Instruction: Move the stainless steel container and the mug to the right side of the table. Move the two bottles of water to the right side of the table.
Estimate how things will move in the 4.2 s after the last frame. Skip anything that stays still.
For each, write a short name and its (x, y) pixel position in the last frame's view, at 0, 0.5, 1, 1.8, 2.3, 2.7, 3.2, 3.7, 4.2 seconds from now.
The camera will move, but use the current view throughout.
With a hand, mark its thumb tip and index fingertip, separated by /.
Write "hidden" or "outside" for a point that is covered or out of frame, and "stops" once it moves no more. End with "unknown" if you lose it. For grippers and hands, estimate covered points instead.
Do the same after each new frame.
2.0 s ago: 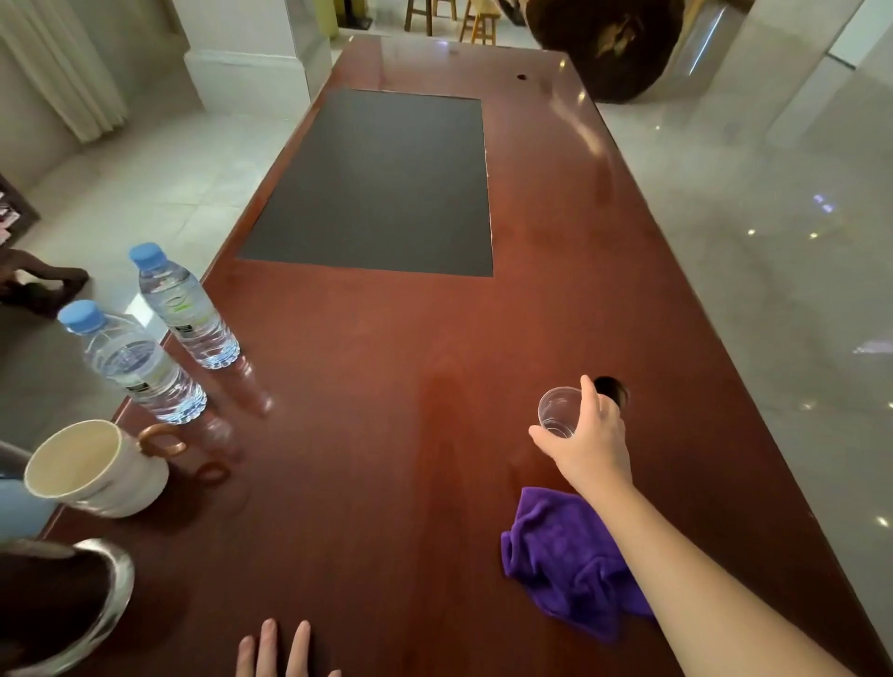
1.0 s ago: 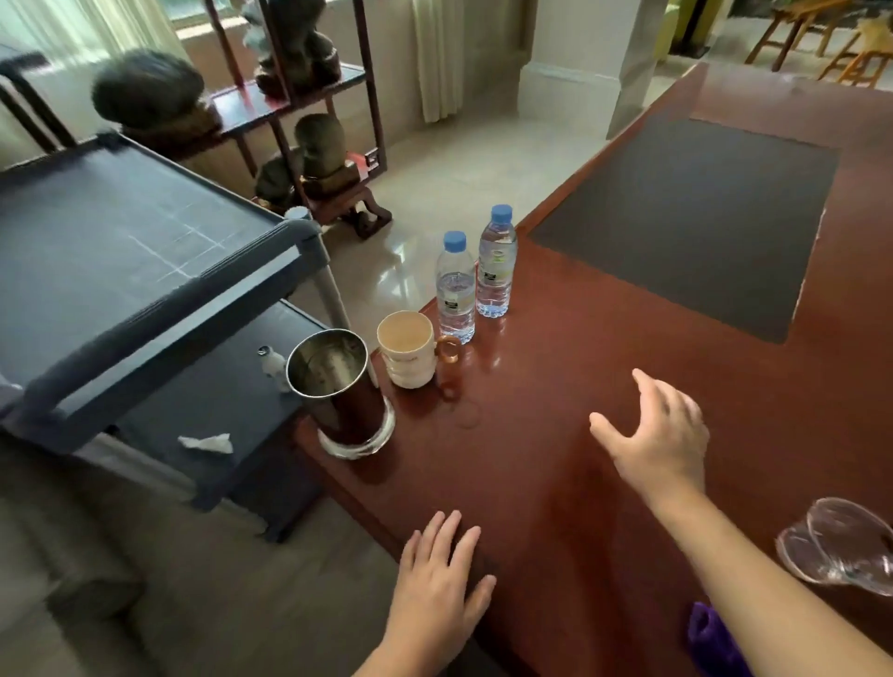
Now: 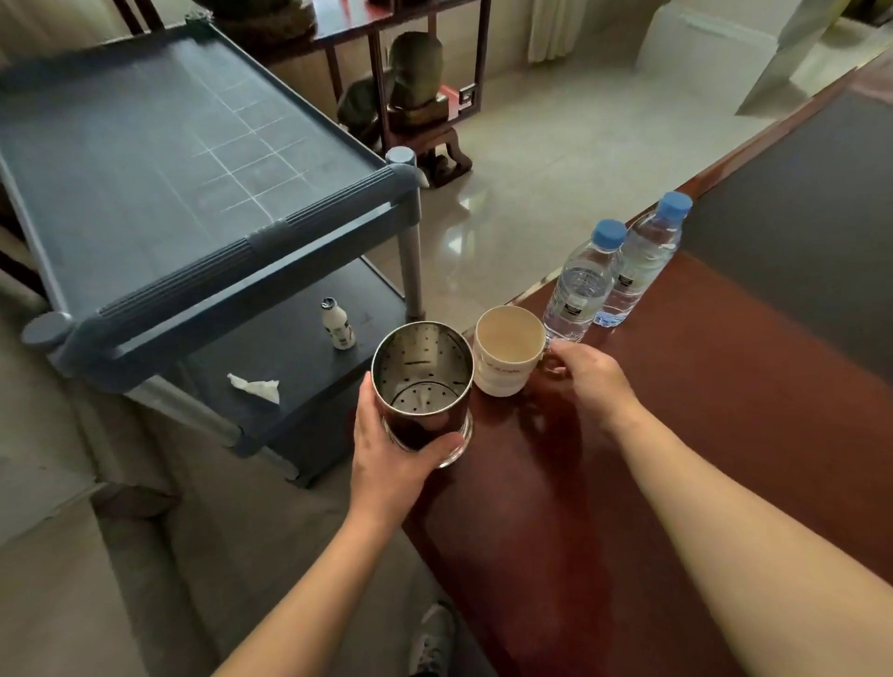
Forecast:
stainless steel container: (424, 391) (435, 385) (539, 417) outside outside outside outside outside outside
cream mug with brown handle: (508, 350) (518, 361) (697, 428) outside outside outside outside outside outside
left hand: (463, 441)/(377, 372) (471, 435)/(400, 364) (571, 482)/(517, 390) outside outside outside outside outside (719, 462)/(676, 418)
right hand: (551, 341)/(542, 357) (553, 368)/(555, 402) (751, 455)/(777, 510) outside outside outside outside outside outside

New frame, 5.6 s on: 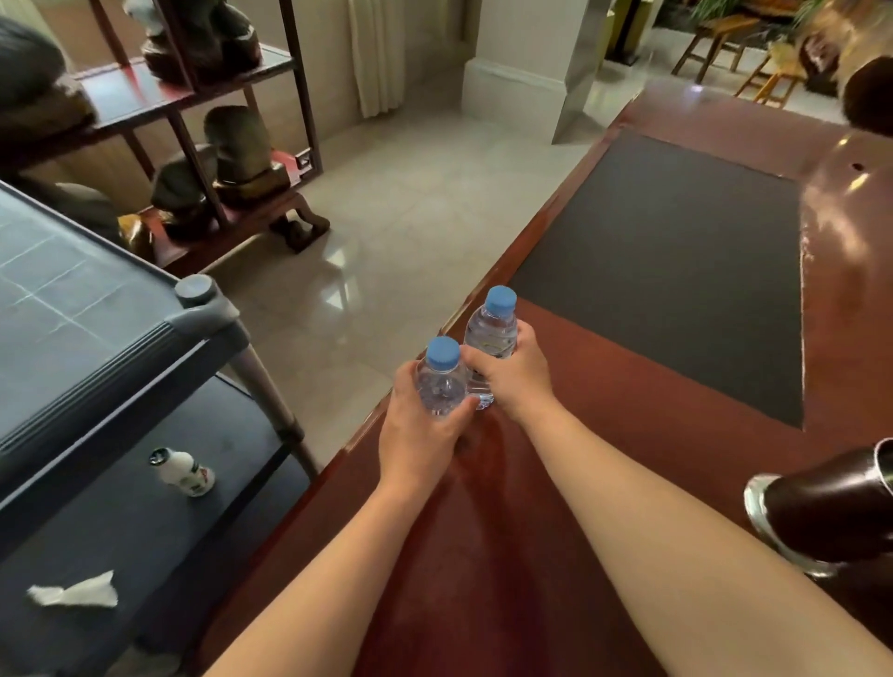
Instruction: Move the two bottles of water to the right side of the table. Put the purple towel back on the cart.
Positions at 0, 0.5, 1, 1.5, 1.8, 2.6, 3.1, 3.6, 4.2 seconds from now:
water bottle with blue cap: (442, 380) (454, 379) (588, 373) (650, 376) (662, 382) (660, 387) (651, 394) stops
water bottle with blue cap: (490, 342) (535, 358) (690, 408) (745, 433) (743, 430) (738, 432) (722, 432) stops
left hand: (476, 397)/(425, 363) (490, 395)/(443, 358) (630, 396)/(582, 351) (697, 396)/(654, 353) (709, 401)/(664, 359) (706, 426)/(659, 374) (720, 554)/(671, 485) outside outside
right hand: (458, 353)/(491, 328) (516, 354)/(547, 342) (681, 400)/(717, 393) (738, 422)/(775, 421) (736, 425)/(774, 426) (734, 444)/(805, 441) (770, 588)/(794, 548) outside outside

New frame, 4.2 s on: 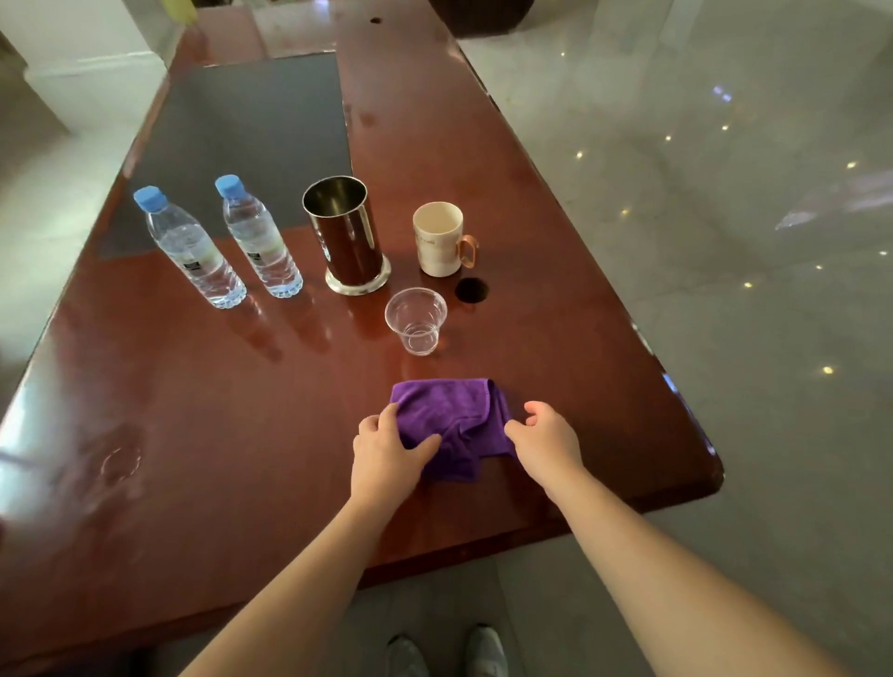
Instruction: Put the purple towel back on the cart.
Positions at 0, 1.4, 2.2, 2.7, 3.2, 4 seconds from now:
purple towel: (451, 423) (428, 420) (360, 462) (61, 518) outside outside
left hand: (438, 437)/(394, 403) (382, 372)/(404, 351) (327, 479)/(338, 424) (3, 558)/outside outside outside
right hand: (511, 423)/(526, 404) (462, 368)/(424, 393) (376, 441)/(353, 413) (73, 480)/(43, 452) outside outside

